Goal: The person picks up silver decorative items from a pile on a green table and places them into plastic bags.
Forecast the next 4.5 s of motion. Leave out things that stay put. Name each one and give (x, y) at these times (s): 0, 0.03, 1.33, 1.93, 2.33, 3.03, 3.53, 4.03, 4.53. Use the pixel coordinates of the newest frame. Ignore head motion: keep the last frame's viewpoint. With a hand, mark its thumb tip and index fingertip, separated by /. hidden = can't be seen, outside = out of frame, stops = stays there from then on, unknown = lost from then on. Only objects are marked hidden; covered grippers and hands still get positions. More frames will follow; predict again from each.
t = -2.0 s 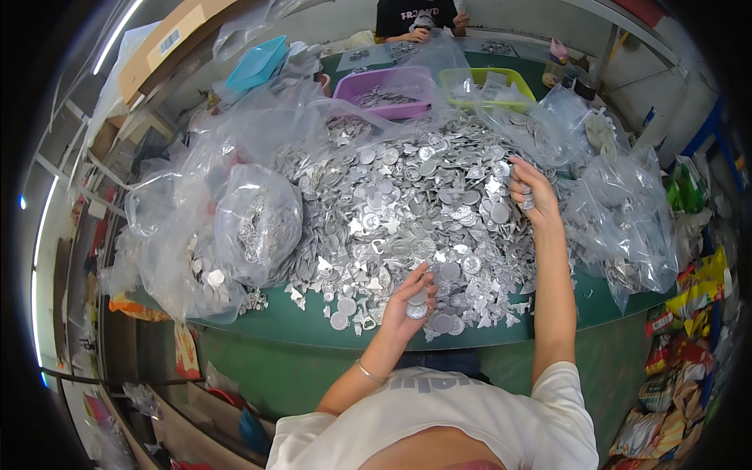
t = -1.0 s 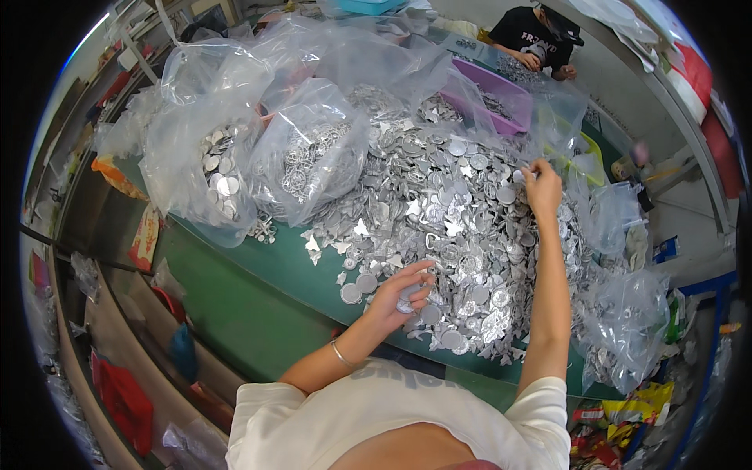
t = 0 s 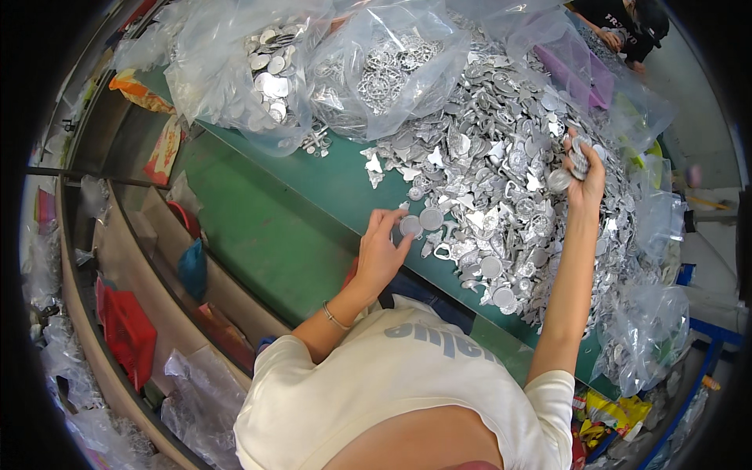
stack of silver discs: (578, 159) (575, 165) (552, 262) (537, 271) (534, 279) (528, 304) (544, 316) (551, 327) hidden
left hand: (415, 235)/(408, 214) (414, 236)/(407, 213) (424, 193)/(427, 174) (433, 167)/(435, 155) (440, 143)/(436, 141) (470, 236)/(488, 227) (444, 191)/(451, 190) (504, 253)/(507, 253) (497, 292)/(506, 299)
right hand: (584, 143)/(577, 134) (582, 151)/(575, 137) (568, 249)/(566, 219) (559, 253)/(558, 234) (555, 259)/(552, 242) (540, 275)/(537, 265) (560, 290)/(557, 284) (572, 308)/(568, 304) (469, 315)/(490, 302)

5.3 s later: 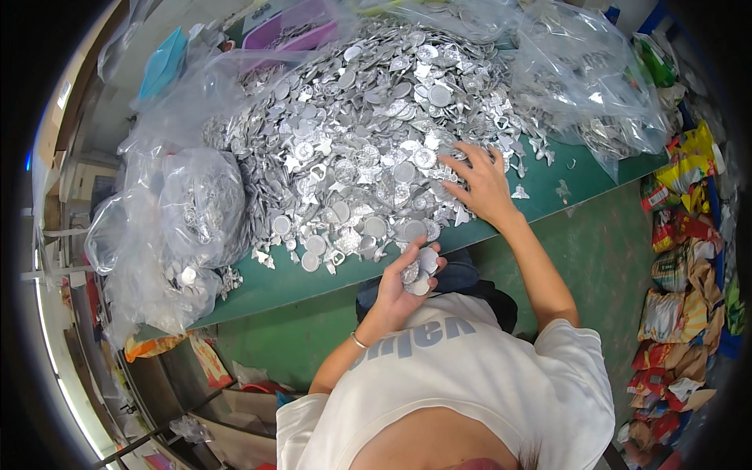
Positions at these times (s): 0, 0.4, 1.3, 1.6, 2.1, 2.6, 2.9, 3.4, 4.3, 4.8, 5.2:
handful of silver discs: (419, 270) (416, 275) (415, 284) (417, 286) (390, 286) (165, 279) (157, 257) (164, 286) hidden hidden hidden
clear plastic bag of silver discs: (165, 277) (165, 277) (165, 277) (165, 277) (165, 277) (165, 277) (165, 277) (165, 277) (174, 295) (167, 290) (169, 286)
left hand: (413, 247)/(421, 237) (411, 252)/(418, 247) (410, 258)/(417, 257) (411, 261)/(419, 260) (374, 258)/(385, 256) (153, 281)/(155, 275) (140, 272)/(146, 259) (187, 256)/(168, 254) (193, 276)/(217, 275) (163, 282)/(184, 279) (220, 281)/(242, 279)
right hand: (447, 183)/(447, 158) (484, 156)/(486, 144) (455, 175)/(457, 154) (406, 192)/(401, 172) (443, 153)/(450, 148) (445, 147)/(453, 143) (449, 150)/(454, 143) (440, 156)/(445, 133) (401, 222)/(387, 188) (401, 226)/(390, 194) (401, 220)/(391, 194)

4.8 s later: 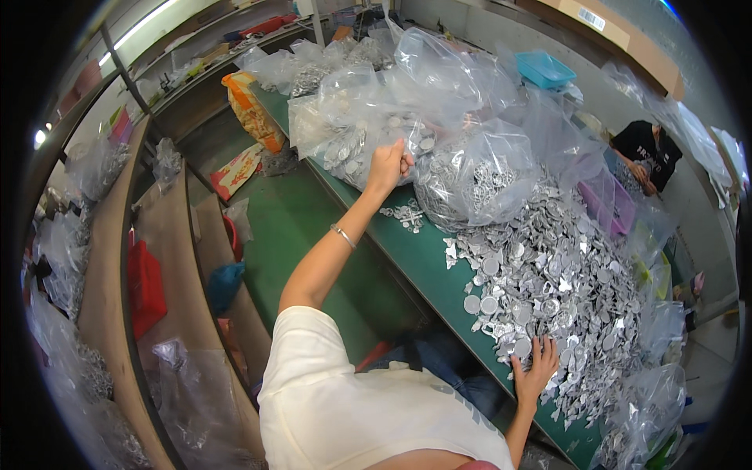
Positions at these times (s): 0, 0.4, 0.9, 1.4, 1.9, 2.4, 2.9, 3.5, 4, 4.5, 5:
scoop of mixed silver ornaments: hidden hidden hidden hidden hidden (582, 234) (579, 232) (572, 235) (570, 243) (560, 264) (562, 261)
left hand: (400, 140)/(409, 166) (424, 215)/(428, 235) (489, 335)/(496, 292) (480, 317)/(496, 289) (546, 241)/(554, 219) (580, 226)/(572, 216) (578, 238)/(575, 220) (569, 248)/(570, 228) (565, 250)/(571, 234) (544, 272)/(555, 264) (564, 253)/(567, 248)
right hand: (514, 358)/(536, 340) (521, 357)/(537, 341) (501, 362)/(523, 339) (528, 353)/(549, 334) (588, 271)/(603, 260) (587, 238)/(599, 243) (580, 234)/(592, 241) (575, 235)/(582, 232) (574, 243)/(581, 236) (560, 272)/(567, 264) (562, 263)/(570, 253)

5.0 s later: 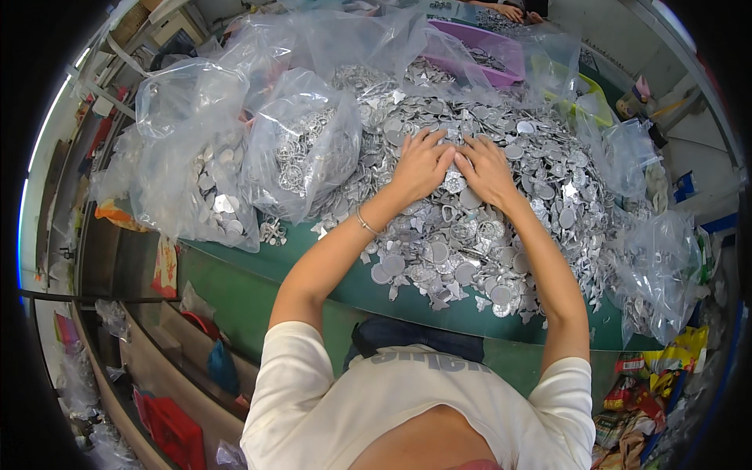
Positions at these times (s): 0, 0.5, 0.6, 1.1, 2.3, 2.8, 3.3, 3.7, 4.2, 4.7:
scoop of mixed silver ornaments: (454, 162) (449, 199) (443, 210) (446, 257) hidden hidden hidden hidden hidden hidden
small bunch of silver medallions: hidden hidden hidden hidden (438, 238) (444, 283) (453, 251) (460, 273) (451, 297) (433, 304)
small stack of silver medallions: hidden hidden hidden hidden (510, 244) (490, 290) (515, 281) (534, 274) (558, 265) (525, 251)
left hand: (449, 155)/(451, 145) (448, 208)/(446, 186) (443, 221)/(445, 200) (418, 269)/(438, 257) (443, 239)/(445, 229) (446, 273)/(456, 266) (464, 280)/(470, 256) (465, 276)/(467, 263) (449, 279)/(463, 281) (444, 286)/(455, 284)
right hand: (455, 165)/(461, 146) (451, 209)/(454, 191) (452, 224)/(452, 207) (472, 267)/(466, 259) (517, 250)/(521, 236) (499, 283)/(492, 277) (505, 242)/(513, 230) (506, 248)/(516, 231) (565, 242)/(556, 236) (515, 257)/(525, 250)

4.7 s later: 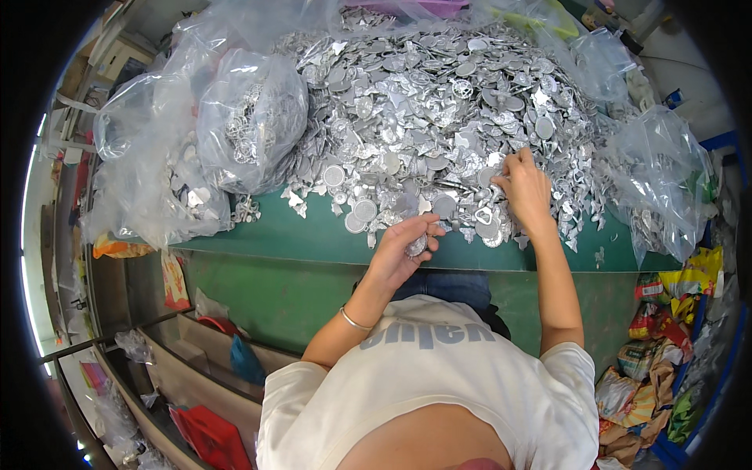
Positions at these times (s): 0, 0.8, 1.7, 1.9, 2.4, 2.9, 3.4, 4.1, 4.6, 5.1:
small bunch of silver medallions: (416, 244) (415, 246) (399, 240) (384, 197) (374, 168) (336, 187) (344, 222) (344, 217) (333, 193) (311, 190)
small stack of silver medallions: (508, 172) (528, 180) (524, 185) (519, 177) (510, 160) (501, 145) (457, 205) (466, 201) (462, 193) (530, 186)
left hand: (422, 222)/(435, 218) (422, 227)/(431, 217) (401, 220)/(408, 212) (401, 193)/(392, 175) (385, 169)/(376, 153) (344, 170)/(349, 168) (349, 217)/(356, 198) (360, 211)/(349, 209) (342, 191)/(331, 175) (324, 188)/(310, 181)
right hand: (498, 180)/(507, 170) (533, 173)/(529, 168) (518, 159)/(510, 152) (442, 180)/(441, 157) (454, 168)/(452, 147) (491, 142)/(496, 136) (453, 211)/(457, 198) (446, 195)/(442, 197) (444, 189)/(441, 189) (517, 180)/(515, 167)

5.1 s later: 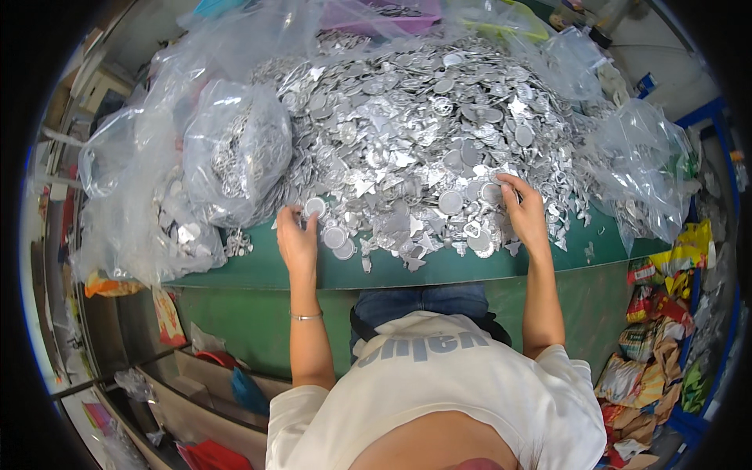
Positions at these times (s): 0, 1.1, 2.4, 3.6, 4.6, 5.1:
small bunch of silver medallions: (301, 219) (420, 158) (442, 179) (439, 245) (429, 248) (426, 249)
small stack of silver medallions: (515, 194) hidden (525, 183) hidden hidden hidden
left hand: (313, 216)/(298, 210) (423, 173)/(429, 160) (447, 190)/(449, 165) (446, 218)/(457, 219) (426, 213)/(447, 214) (424, 215)/(447, 217)
right hand: (502, 190)/(498, 177) (465, 181)/(462, 161) (514, 178)/(512, 172) (484, 151)/(489, 141) (501, 135)/(500, 139) (464, 128)/(471, 124)

